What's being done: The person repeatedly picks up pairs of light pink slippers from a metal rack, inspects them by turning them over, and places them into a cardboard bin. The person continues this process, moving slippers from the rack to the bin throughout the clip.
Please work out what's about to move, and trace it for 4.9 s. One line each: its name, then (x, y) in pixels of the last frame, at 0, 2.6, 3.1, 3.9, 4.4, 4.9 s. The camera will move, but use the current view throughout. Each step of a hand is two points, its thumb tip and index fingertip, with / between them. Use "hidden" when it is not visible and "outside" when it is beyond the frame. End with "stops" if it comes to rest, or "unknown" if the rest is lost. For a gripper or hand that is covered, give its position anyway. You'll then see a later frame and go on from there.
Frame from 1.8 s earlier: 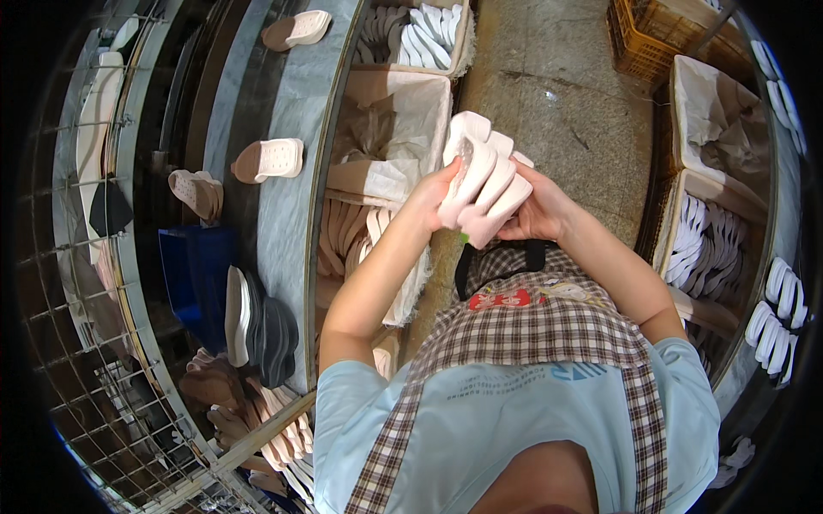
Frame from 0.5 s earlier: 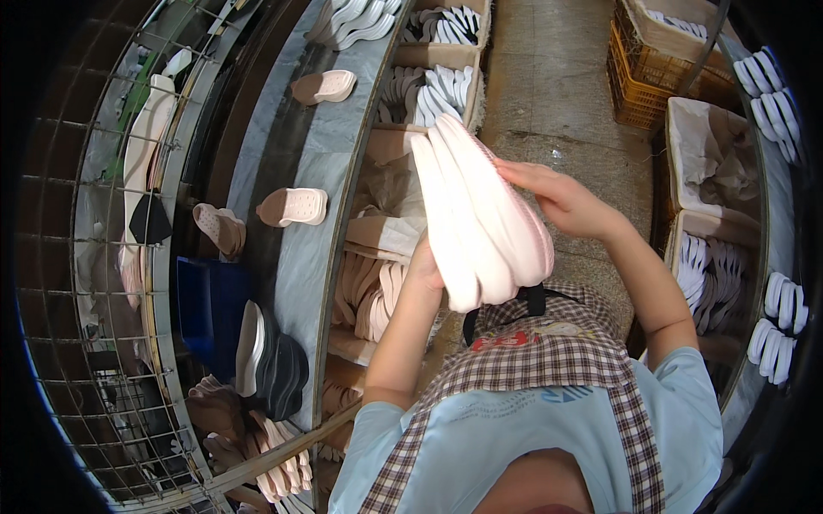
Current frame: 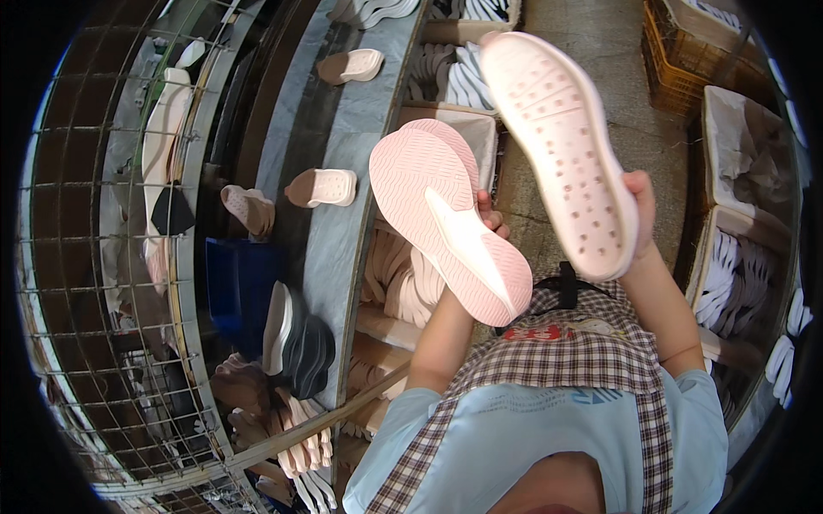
stack of light pink soles: (450, 225) (331, 178) (333, 173) (329, 179) (323, 174) (323, 176)
stack of light pink soles: (248, 209) (248, 209) (248, 209) hidden hidden (271, 213)
left hand: (431, 218)/(473, 184) (292, 176)/(310, 176) (295, 168)/(313, 173) (299, 184)/(301, 176) (267, 221)/(276, 225) (270, 220)/(268, 219)

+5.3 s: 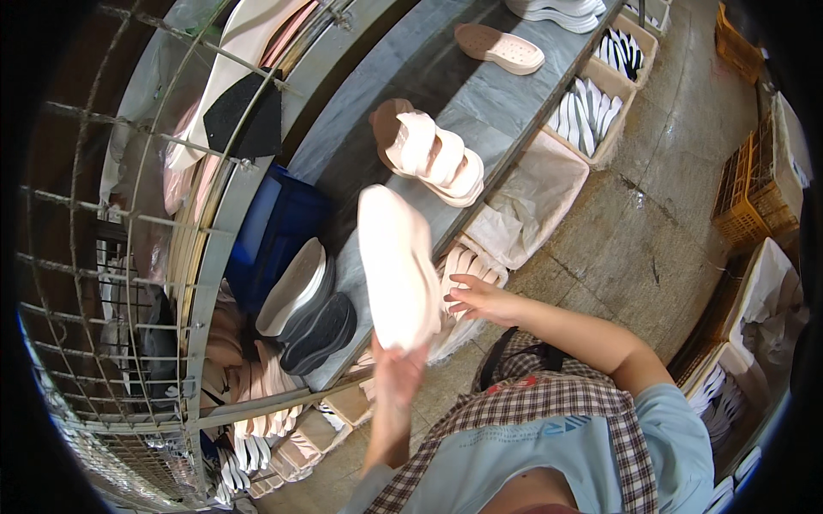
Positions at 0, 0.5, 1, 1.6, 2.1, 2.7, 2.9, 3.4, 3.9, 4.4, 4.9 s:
stack of light pink soles: (399, 267) (529, 300) (611, 306) (601, 326) (598, 286) (611, 291) (613, 297) (632, 323) (607, 305) (586, 303) (572, 302)
left hand: (404, 348)/(388, 316) (513, 328)/(488, 284) (602, 267)/(618, 272) (610, 296)/(622, 300) (583, 264)/(599, 259) (590, 268)/(601, 252) (594, 273)/(600, 252) (635, 344)/(640, 291) (589, 284)/(599, 270) (589, 290)/(614, 263) (569, 280)/(605, 285)
right hand: (453, 291)/(450, 283) (548, 303)/(539, 270) (656, 273)/(620, 266) (633, 287)/(600, 300) (636, 315)/(636, 272) (624, 341)/(632, 290) (621, 344)/(633, 292) (654, 314)/(662, 291) (633, 353)/(645, 303) (688, 339)/(663, 294) (680, 334)/(654, 291)

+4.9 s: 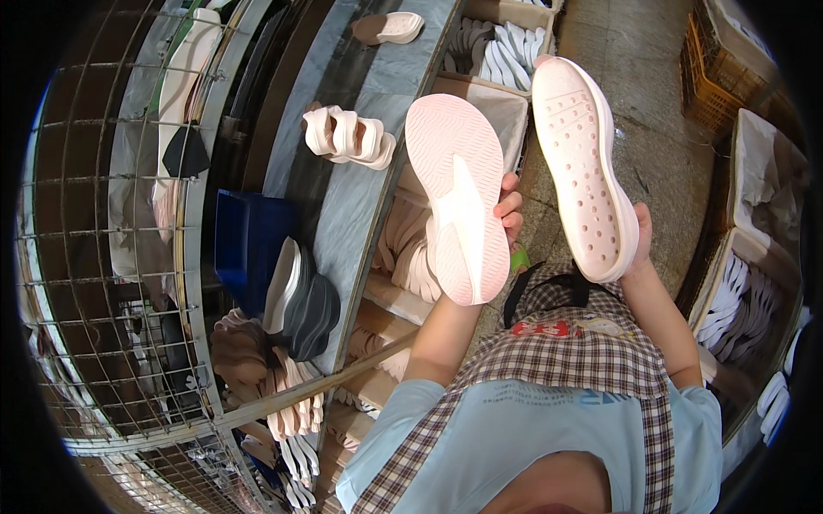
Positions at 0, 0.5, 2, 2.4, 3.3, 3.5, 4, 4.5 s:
stack of light pink soles: (458, 199) (462, 196) (333, 192) stops
left hand: (457, 183)/(499, 177) (469, 181)/(506, 167) (328, 211)/(324, 214) (477, 363)/(473, 343) (446, 435)/(440, 421) (431, 453)/(425, 441) (305, 441)/(292, 437) (256, 360)/(254, 354)
right hand: (633, 208)/(588, 176) (631, 216)/(588, 177) (563, 246)/(560, 245) (571, 295)/(560, 275) (466, 430)/(460, 415) (467, 448)/(466, 434) (442, 446)/(443, 434) (356, 423)/(356, 416)

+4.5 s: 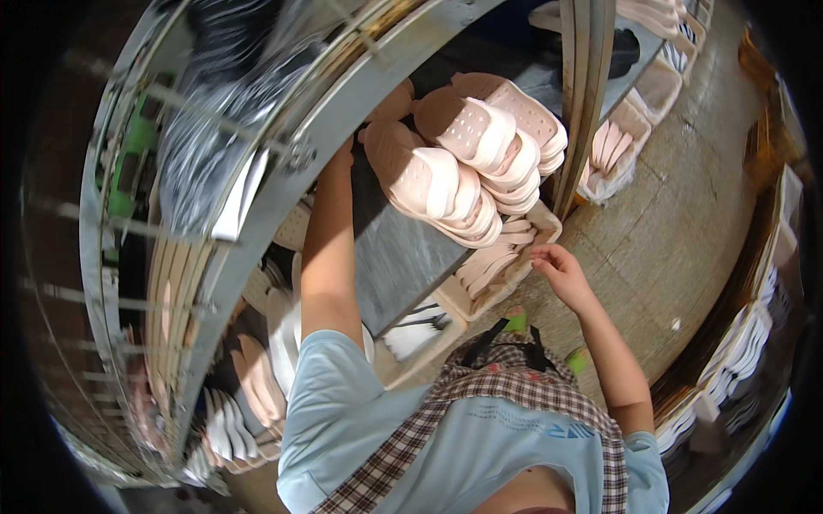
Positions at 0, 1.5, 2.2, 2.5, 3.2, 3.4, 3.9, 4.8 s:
light pink perforated sole: hidden hidden (306, 117) (321, 100) (503, 274) (595, 342) (617, 329) (612, 296)
light pink perforated sole: hidden hidden hidden (340, 120) (555, 312) (612, 371) (622, 340) (616, 333)
left hand: (350, 113)/(341, 112) (323, 67)/(309, 67) (279, 117)/(265, 125) (300, 105)/(303, 107) (460, 283)/(496, 255) (547, 325)/(571, 298) (598, 321)/(611, 311) (597, 314)/(592, 289)
right hand: (536, 262)/(533, 252) (553, 348)/(554, 344) (555, 361)/(556, 348) (551, 358)/(553, 348) (617, 330)/(587, 302) (678, 332)/(613, 316) (660, 317)/(623, 310) (557, 397)/(556, 400)

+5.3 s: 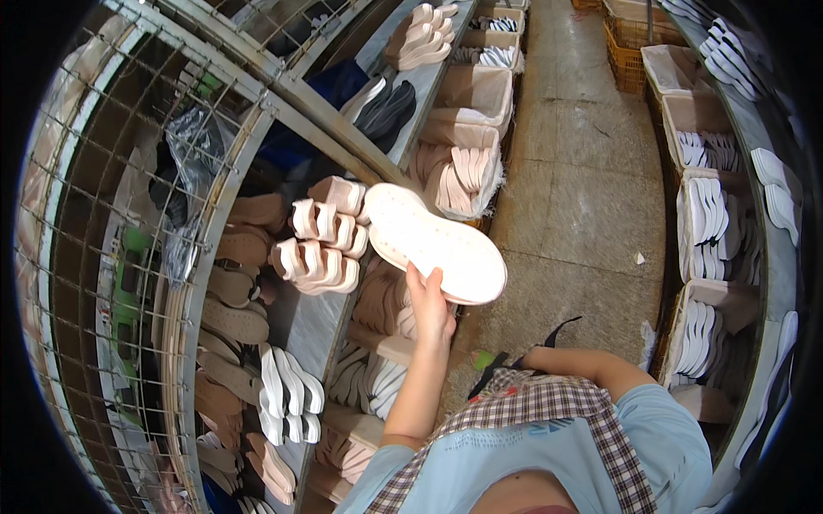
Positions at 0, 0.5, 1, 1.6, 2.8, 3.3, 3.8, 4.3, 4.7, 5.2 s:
light pink perforated sole: (435, 244) (413, 228) (394, 227) (404, 226) (387, 98) (372, 106) stops
light pink perforated sole: (415, 261) (350, 232) (331, 238) (338, 235) (434, 298) (419, 297) (405, 256) (427, 265) (368, 293) (270, 334)
left hand: (438, 268)/(421, 251) (424, 262)/(389, 246) (414, 270)/(371, 253) (425, 279)/(386, 259) (436, 315)/(431, 303) (417, 313)/(415, 300) (399, 262)/(396, 250) (421, 271)/(414, 258) (354, 300)/(355, 288) (276, 332)/(293, 312)
right hand: (521, 375)/(519, 372) (523, 367)/(519, 364) (519, 307)/(517, 301) (509, 287)/(516, 282) (410, 106)/(414, 107) (423, 108)/(423, 120) (514, 319)/(518, 320) (520, 370)/(523, 363) (522, 376)/(522, 378) (485, 353)/(483, 353)

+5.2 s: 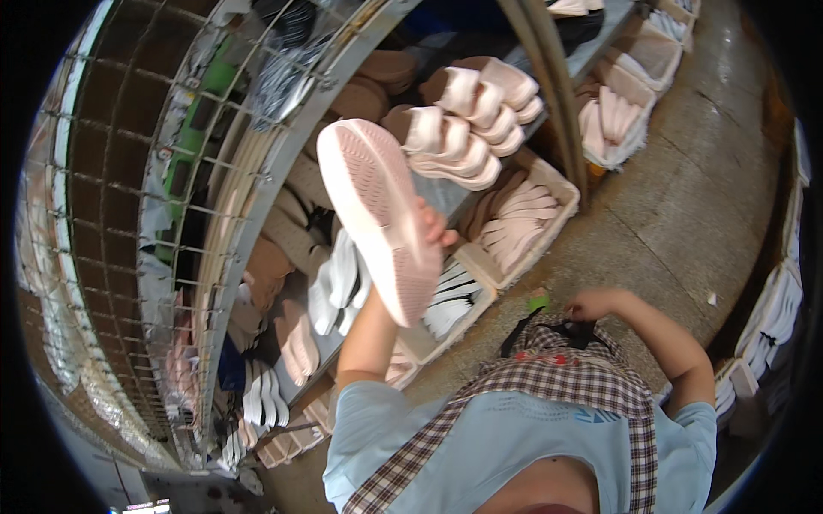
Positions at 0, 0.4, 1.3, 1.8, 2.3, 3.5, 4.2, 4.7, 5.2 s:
light pink perforated sole: (379, 218) (379, 205) (442, 231) (543, 222) (606, 365) (512, 197) (523, 189) (518, 190) hidden
stack of four light pink soles: (473, 107) (473, 107) (509, 125) (575, 184) (620, 317) (536, 201) (540, 207) (533, 206) (533, 206)
left hand: (389, 218)/(419, 200) (388, 206)/(414, 200) (397, 199)/(414, 179) (478, 167)/(511, 146) (531, 317)/(562, 241) (495, 228)/(488, 214) (526, 215)/(513, 198) (533, 239)/(530, 234) (389, 169)/(393, 175)
right hand: (575, 317)/(571, 314) (521, 159)/(522, 156) (554, 166)/(553, 167) (619, 232)/(615, 222) (644, 328)/(639, 314) (624, 359)/(621, 363) (597, 360)/(596, 360) (620, 344)/(619, 346) (638, 338)/(637, 341)

